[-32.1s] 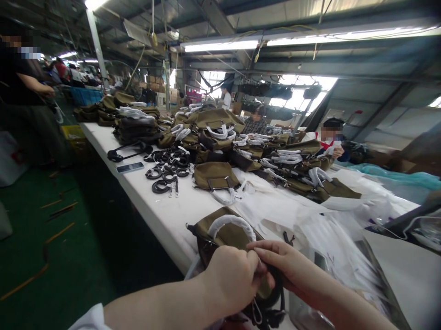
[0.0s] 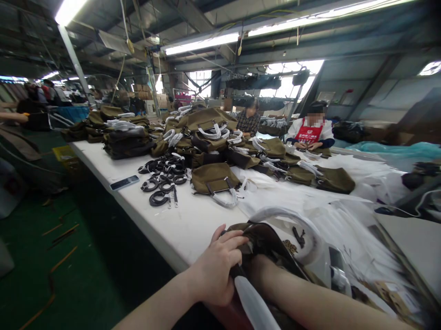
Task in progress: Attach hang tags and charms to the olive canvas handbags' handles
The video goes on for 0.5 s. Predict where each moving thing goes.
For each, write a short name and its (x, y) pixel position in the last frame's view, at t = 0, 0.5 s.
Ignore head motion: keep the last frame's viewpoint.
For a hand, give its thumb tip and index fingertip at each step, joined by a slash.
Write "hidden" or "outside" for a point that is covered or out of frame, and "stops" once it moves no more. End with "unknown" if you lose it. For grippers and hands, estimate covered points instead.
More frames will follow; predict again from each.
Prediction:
olive canvas handbag with white-wrapped handles: (276, 266) (265, 258)
left hand: (234, 288)/(242, 274) (227, 281)/(234, 266)

